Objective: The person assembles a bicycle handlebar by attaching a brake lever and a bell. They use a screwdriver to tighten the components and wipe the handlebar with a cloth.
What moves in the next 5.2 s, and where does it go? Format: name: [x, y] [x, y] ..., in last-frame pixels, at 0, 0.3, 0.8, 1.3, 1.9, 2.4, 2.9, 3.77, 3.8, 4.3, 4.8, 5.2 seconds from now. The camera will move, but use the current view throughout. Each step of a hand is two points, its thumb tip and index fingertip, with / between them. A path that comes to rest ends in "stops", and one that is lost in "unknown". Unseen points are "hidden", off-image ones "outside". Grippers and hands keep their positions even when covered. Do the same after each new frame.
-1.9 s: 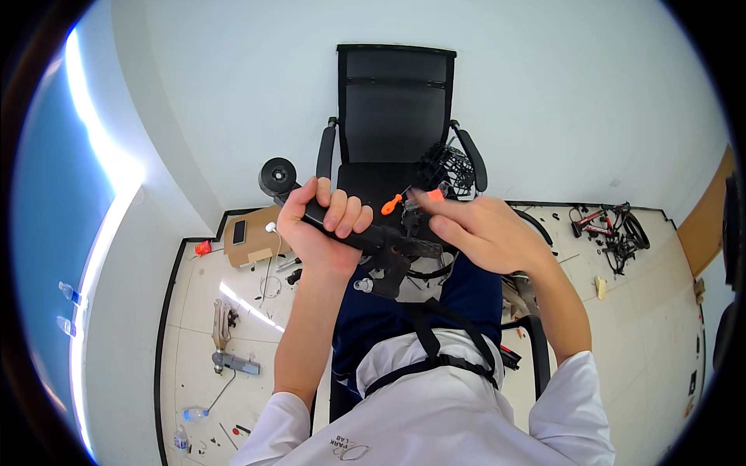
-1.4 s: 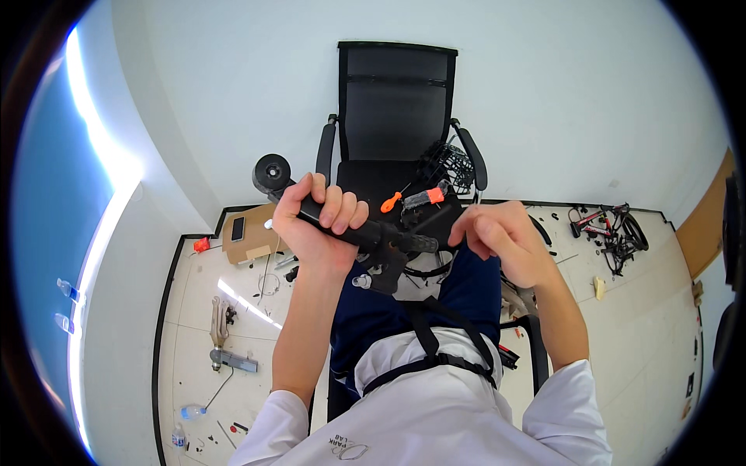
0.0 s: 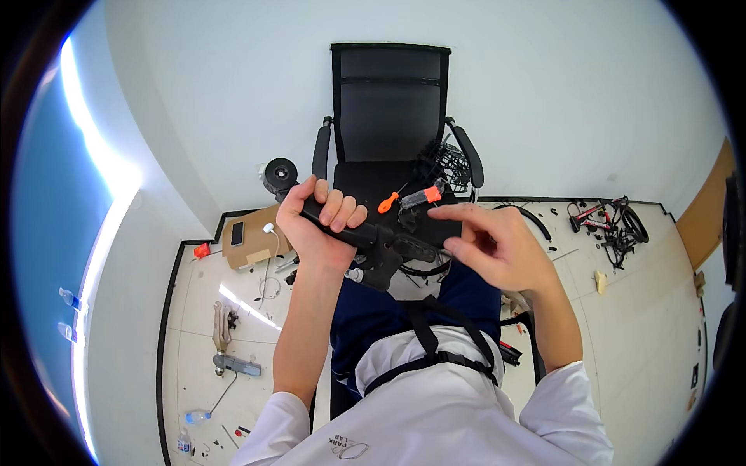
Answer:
black handlebar half with round hinge and lever bracket: [359, 235] [351, 233] [337, 216] [368, 242] [357, 234] [374, 244] [381, 242] [346, 238] [341, 235] [331, 216] [372, 247] [361, 230]
black L-shaped hex key: [424, 243] [426, 248] [385, 244] [431, 258] [407, 275] [405, 328] [426, 234] [414, 229] [418, 223] [392, 250] [386, 343] [398, 282]
left hand: [309, 178]/[313, 203] [297, 177]/[304, 202] [279, 186]/[291, 206] [334, 179]/[332, 203] [314, 177]/[316, 201] [357, 185]/[353, 206] [378, 202]/[372, 227] [288, 176]/[296, 200] [281, 176]/[290, 199] [269, 193]/[281, 208] [361, 185]/[358, 206] [360, 189]/[358, 211]
right hand: [453, 246]/[440, 215] [457, 259]/[447, 246] [429, 386]/[399, 362] [456, 263]/[448, 233] [456, 379]/[430, 362] [410, 326]/[415, 305] [414, 214]/[412, 200] [421, 233]/[430, 220] [420, 236]/[431, 227] [399, 279]/[411, 290] [396, 352]/[401, 327] [367, 274]/[384, 263]

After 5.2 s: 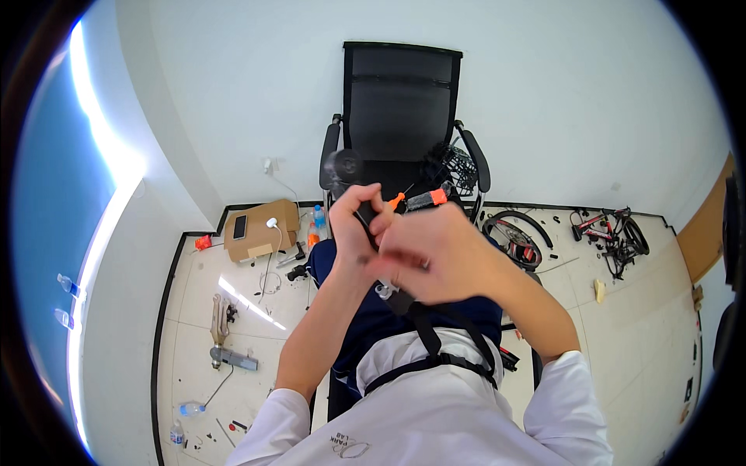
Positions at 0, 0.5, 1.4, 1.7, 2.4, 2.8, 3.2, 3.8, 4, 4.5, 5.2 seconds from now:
black handlebar half with round hinge and lever bracket: [371, 227] [377, 239] [360, 216] [364, 192] [360, 222] [364, 226] [361, 229] [370, 232] [378, 232] [383, 237] [357, 224]
black L-shaped hex key: [406, 281] [417, 221] [404, 219] [414, 211] [407, 237] [414, 241] [409, 244] [420, 216] [421, 212] [419, 209] [418, 262]
left hand: [371, 186]/[368, 209] [373, 217]/[366, 223] [319, 146]/[322, 172] [340, 137]/[339, 158] [324, 164]/[332, 186] [331, 168]/[335, 191] [327, 171]/[330, 196] [357, 185]/[356, 205] [371, 194]/[366, 212] [373, 188]/[373, 208] [318, 169]/[326, 191]
right hand: [377, 271]/[395, 261] [403, 177]/[402, 177] [411, 217]/[417, 214] [411, 218]/[412, 236] [411, 241]/[413, 259] [413, 241]/[424, 259] [406, 246]/[423, 262] [463, 198]/[452, 196] [445, 176]/[418, 184] [415, 220]/[412, 195] [455, 296]/[427, 280]

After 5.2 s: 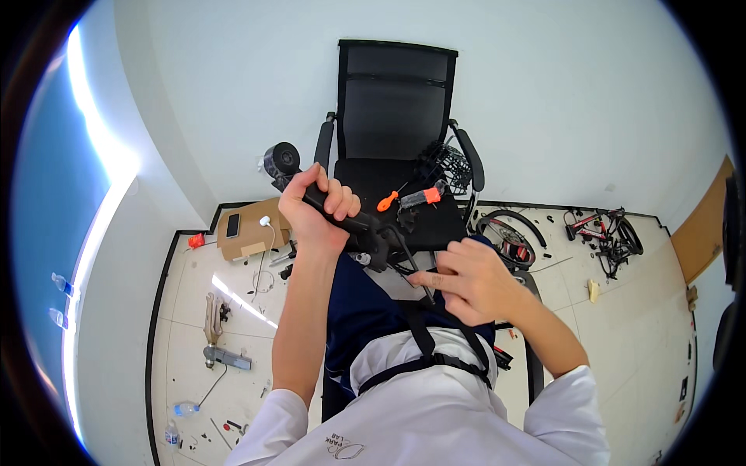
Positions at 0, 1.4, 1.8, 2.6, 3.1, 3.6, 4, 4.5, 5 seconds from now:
black handlebar half with round hinge and lever bracket: [350, 223] [342, 223] [379, 241] [381, 245] [359, 228] [369, 226] [397, 245] [364, 231] [360, 226]
black L-shaped hex key: [411, 261] [408, 240] [410, 212] [422, 235] [432, 295] [444, 303] [452, 308] [430, 269] [403, 270]
left hand: [311, 167]/[318, 189] [290, 161]/[302, 187] [354, 173]/[361, 202] [352, 170]/[358, 201] [317, 170]/[326, 192] [355, 176]/[377, 189] [386, 199]/[384, 217] [323, 174]/[329, 192] [363, 188]/[357, 201]
right hand: [448, 295]/[420, 279] [415, 306]/[405, 286] [417, 226]/[400, 200] [436, 247]/[407, 218] [417, 286]/[392, 254] [367, 295]/[341, 226] [414, 236]/[404, 248] [430, 260]/[411, 241] [429, 294]/[411, 270]

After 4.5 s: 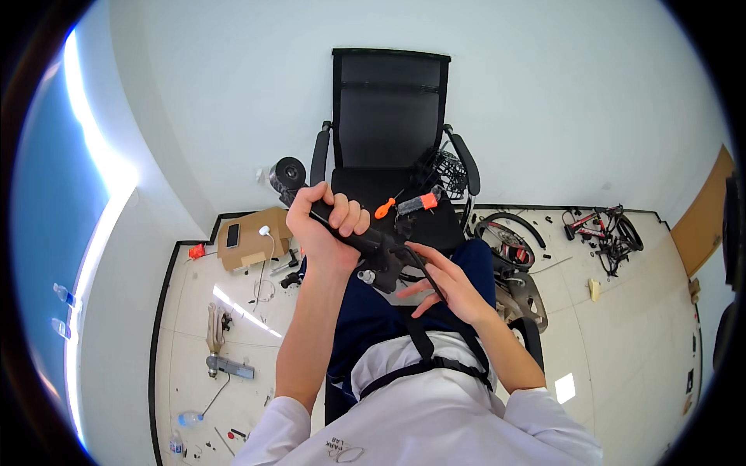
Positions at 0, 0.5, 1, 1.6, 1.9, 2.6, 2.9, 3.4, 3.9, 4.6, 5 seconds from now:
black handlebar half with round hinge and lever bracket: [360, 240] [356, 235] [380, 237] [359, 235] [359, 236] [371, 231] [402, 252] [342, 233] [366, 245] [383, 254] [386, 272]
black L-shaped hex key: [427, 275] [400, 277] [409, 235] [397, 281] [409, 279] [416, 270] [418, 267] [385, 273] [410, 283] [395, 275] [389, 272]
left hand: [319, 185]/[325, 203] [357, 198]/[352, 211] [386, 205]/[379, 222] [362, 193]/[355, 210] [361, 191]/[354, 208] [386, 213]/[386, 217] [406, 219]/[399, 234] [309, 174]/[313, 194] [351, 189]/[348, 207] [383, 212]/[388, 215] [377, 214]/[374, 219]
right hand: [426, 266]/[408, 248] [426, 300]/[408, 277] [410, 238]/[400, 248] [395, 310]/[395, 297] [418, 311]/[422, 288] [360, 288]/[389, 288] [401, 188]/[404, 210] [386, 284]/[392, 298] [401, 313]/[423, 317] [406, 208]/[411, 218] [371, 224]/[378, 246]

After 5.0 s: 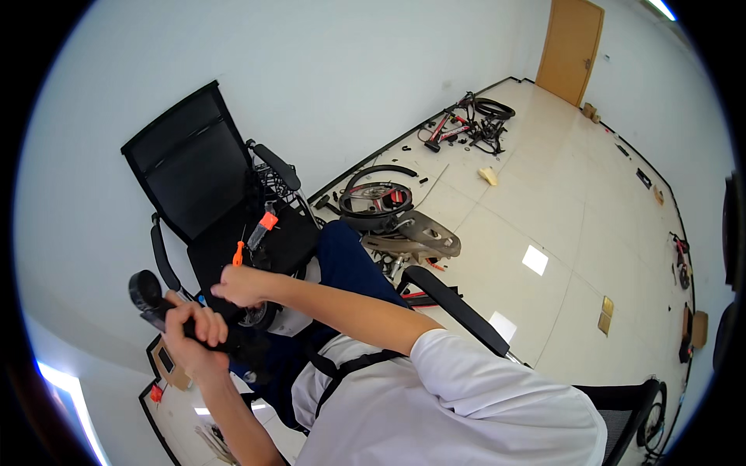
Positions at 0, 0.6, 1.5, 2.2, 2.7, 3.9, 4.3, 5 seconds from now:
black handlebar half with round hinge and lever bracket: [223, 340] [170, 352] [168, 337] [213, 339] [202, 323] [250, 328] [259, 330] [259, 332]
black L-shaped hex key: [259, 317] [191, 323] [209, 322] [276, 270] [294, 280] [279, 272] [225, 279] [251, 286]
left hand: [182, 301]/[181, 306] [113, 316]/[123, 331] [113, 320]/[124, 332] [158, 292]/[171, 311] [147, 290]/[161, 305] [223, 316]/[229, 322] [240, 319]/[244, 325] [241, 321]/[247, 328]
right hand: [215, 290]/[235, 303] [203, 332]/[207, 305] [219, 331]/[242, 341] [268, 266]/[297, 285] [293, 273]/[304, 293] [290, 271]/[293, 260] [241, 281]/[247, 256] [274, 272]/[277, 253]

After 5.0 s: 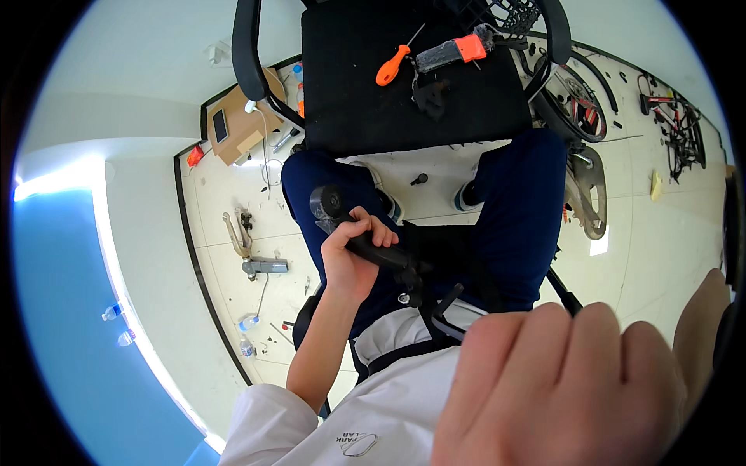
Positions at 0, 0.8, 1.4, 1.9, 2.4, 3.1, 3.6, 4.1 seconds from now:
black handlebar half with round hinge and lever bracket: [380, 254] [380, 255] [400, 223] [367, 172] [458, 149] [432, 121] [375, 100] [325, 116]
black L-shaped hex key: [444, 316] [422, 327] hidden hidden hidden hidden hidden hidden
black handlebar half with silver brake lever: hidden hidden [300, 147] [300, 147] [299, 146] [334, 165] [277, 191] [251, 244]
left hand: [359, 220]/[362, 229] [357, 222]/[357, 226] [394, 208]/[396, 213] [377, 169]/[387, 171] [306, 145]/[294, 150] [344, 184]/[340, 191] [286, 211]/[284, 218] [241, 303]/[227, 284]
right hand: [505, 354]/[541, 358] [481, 356]/[512, 368] [425, 259]/[431, 228] [404, 195]/[428, 179] [471, 171]/[483, 138] [437, 143]/[455, 106] [378, 115]/[393, 109] [372, 159]/[365, 170]

